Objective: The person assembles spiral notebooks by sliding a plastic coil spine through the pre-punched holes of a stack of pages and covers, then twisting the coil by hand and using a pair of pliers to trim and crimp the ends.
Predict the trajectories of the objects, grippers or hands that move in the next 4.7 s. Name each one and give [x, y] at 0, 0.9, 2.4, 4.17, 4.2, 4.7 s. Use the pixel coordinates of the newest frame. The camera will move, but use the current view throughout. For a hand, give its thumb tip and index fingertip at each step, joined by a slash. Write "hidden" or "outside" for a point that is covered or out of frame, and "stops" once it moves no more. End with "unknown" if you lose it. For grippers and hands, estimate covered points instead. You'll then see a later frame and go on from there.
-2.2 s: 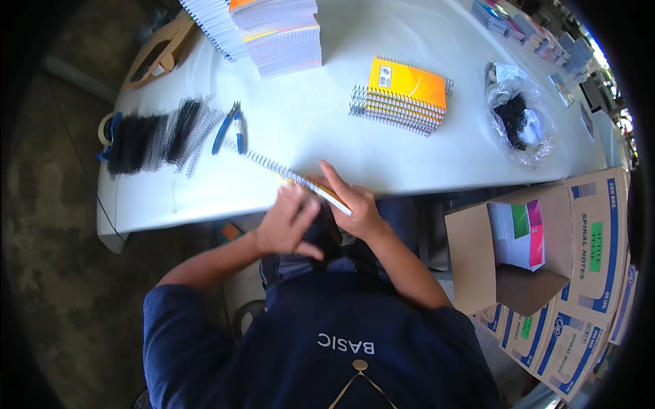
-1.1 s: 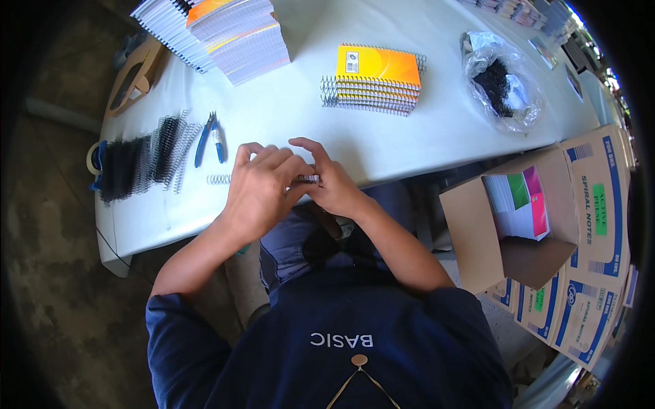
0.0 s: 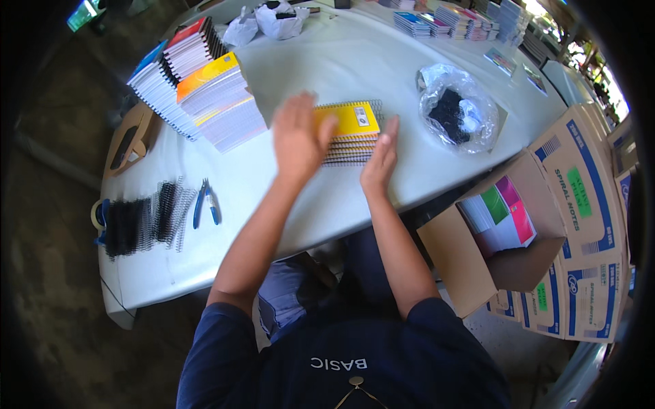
yellow-orange notebook: [208, 76] [292, 200] [285, 235] [268, 230] stops
black spiral coil: hidden [186, 205] [228, 242] [253, 228] stops
left hand: [331, 121]/[310, 95] [188, 206]/[180, 207] [281, 257]/[235, 213] [291, 242]/[292, 221] [288, 243]/[289, 223] [289, 235]/[288, 225]
right hand: [386, 135]/[395, 119] [298, 200]/[287, 184] [290, 237]/[280, 224] [280, 235]/[284, 209] [280, 236]/[283, 211] [279, 231]/[284, 208]

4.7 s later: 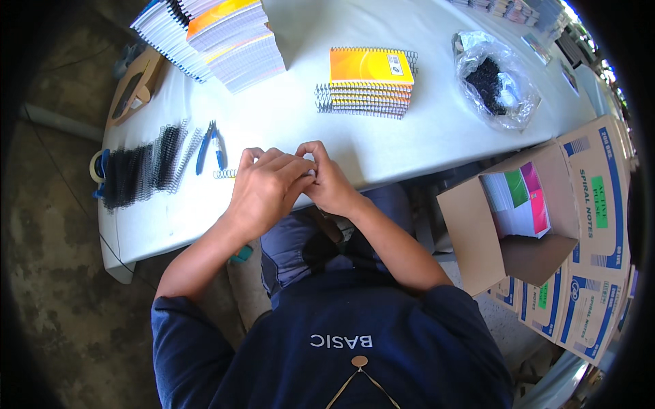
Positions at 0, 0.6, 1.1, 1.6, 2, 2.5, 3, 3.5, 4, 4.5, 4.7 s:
yellow-orange notebook: [278, 176] [370, 57] [372, 64] stops
yellow-orange notebook: [220, 13] [220, 13] [227, 13] [304, 139] [306, 140] [305, 147] [302, 170] [290, 197] [296, 200] [283, 198] [286, 183]
black spiral coil: [263, 174] [375, 74] [367, 81] stops
black spiral coil: hidden hidden hidden [184, 150] [191, 145] [227, 140] [250, 151] [231, 186] [257, 187] [251, 181] [265, 176]
left hand: [305, 185]/[305, 172] [349, 88]/[345, 69] [212, 40]/[205, 29] [191, 152]/[183, 151] [191, 141]/[201, 135] [248, 134]/[248, 140] [300, 205]/[276, 156] [277, 196]/[209, 155] [313, 262]/[293, 210] [324, 232]/[294, 174] [317, 209]/[302, 173]
right hand: [293, 179]/[300, 154] [418, 85]/[405, 69] [354, 121]/[373, 69] [317, 145]/[310, 123] [317, 145]/[308, 128] [317, 150]/[306, 136] [313, 172]/[304, 155] [302, 198]/[284, 186] [302, 197]/[285, 177] [291, 206]/[276, 186] [294, 188]/[291, 158]

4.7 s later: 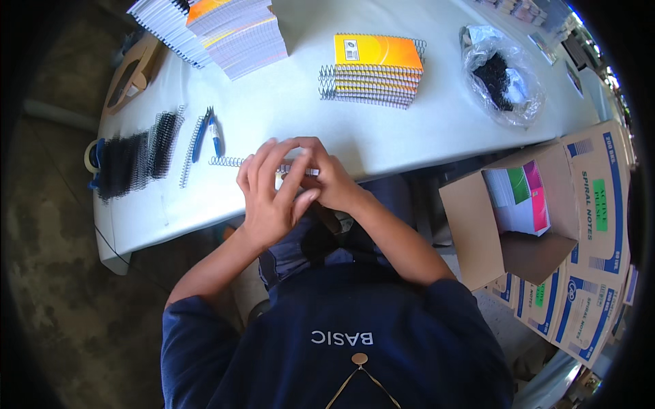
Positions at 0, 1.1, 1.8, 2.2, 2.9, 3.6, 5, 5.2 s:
yellow-orange notebook: [283, 172] [304, 137] [370, 48] stops
yellow-orange notebook: [213, 6] [213, 6] [213, 6] [213, 6] [314, 72] [305, 134] [297, 166] [290, 174]
black spiral coil: [261, 165] [289, 111] [379, 31] stops
black spiral coil: [190, 151] [190, 151] [190, 151] [190, 151] [190, 151] [190, 149] [215, 155] [227, 154]
left hand: [315, 200]/[300, 161] [296, 124]/[238, 80] [340, 50]/[330, 55] [333, 43]/[328, 60] [263, 94]/[271, 95] [203, 125]/[199, 117] [296, 200]/[250, 144] [302, 230]/[272, 175]
right hand: [291, 178]/[288, 146] [325, 136]/[338, 105] [405, 58]/[410, 59] [401, 59]/[411, 65] [286, 125]/[290, 88] [319, 137]/[311, 116] [303, 168]/[292, 153] [299, 183]/[282, 166]

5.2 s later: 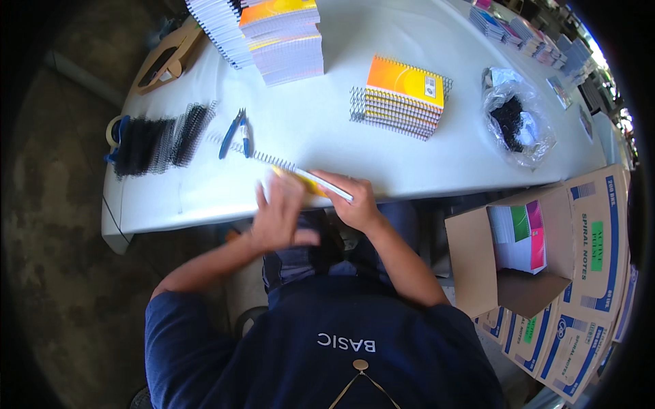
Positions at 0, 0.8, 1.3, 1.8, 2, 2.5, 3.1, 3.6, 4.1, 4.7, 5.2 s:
yellow-orange notebook: [315, 184] [304, 204] [297, 178] [295, 170] [325, 168] [406, 74] [409, 82] stops
yellow-orange notebook: [277, 9] [277, 9] [277, 9] [277, 9] [277, 9] [277, 9] [292, 20] [328, 151] [331, 148] [334, 146] [329, 151]
black spiral coil: [258, 155] [268, 185] [286, 169] [284, 163] [309, 150] [399, 89] [401, 95] stops
black spiral coil: hidden hidden hidden hidden hidden hidden hidden [200, 131] [197, 114] [262, 143] [257, 136]
left hand: [315, 239]/[296, 183] [323, 206]/[283, 143] [333, 196]/[333, 168] [316, 176]/[323, 162] [333, 156]/[336, 125] [378, 74]/[363, 64] [278, 43]/[272, 37] [207, 127]/[198, 126] [200, 122]/[205, 115] [273, 135]/[276, 150] [276, 135]/[273, 128]
right hand: [322, 194]/[310, 176] [307, 204]/[296, 187] [310, 187]/[307, 175] [307, 177]/[306, 172] [337, 164]/[338, 148] [434, 100]/[443, 84] [376, 129]/[405, 91] [337, 152]/[328, 136] [341, 155]/[332, 137] [343, 150]/[335, 133] [339, 156]/[331, 140]

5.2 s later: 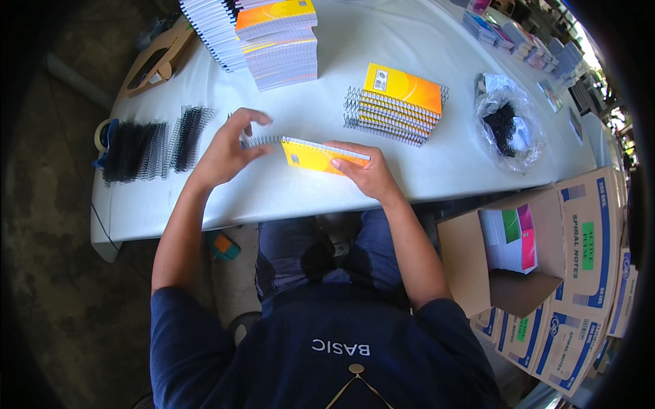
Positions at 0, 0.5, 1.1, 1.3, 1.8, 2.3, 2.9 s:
yellow-orange notebook: [323, 157] [316, 185] [312, 206] [310, 200] [301, 214] [299, 184] [299, 180]
black spiral coil: [251, 142] [248, 147] [260, 185] [263, 170] [265, 194] [281, 178] [283, 178]
left hand: [270, 141]/[267, 133] [306, 230]/[279, 172] [315, 251]/[283, 189] [315, 249]/[293, 190] [325, 226]/[277, 158] [317, 192]/[323, 170] [323, 190]/[325, 171]
right hand: [333, 162]/[325, 146] [321, 186]/[314, 169] [319, 204]/[302, 190] [315, 200]/[304, 178] [298, 211]/[289, 188] [305, 190]/[311, 165] [308, 187]/[310, 160]

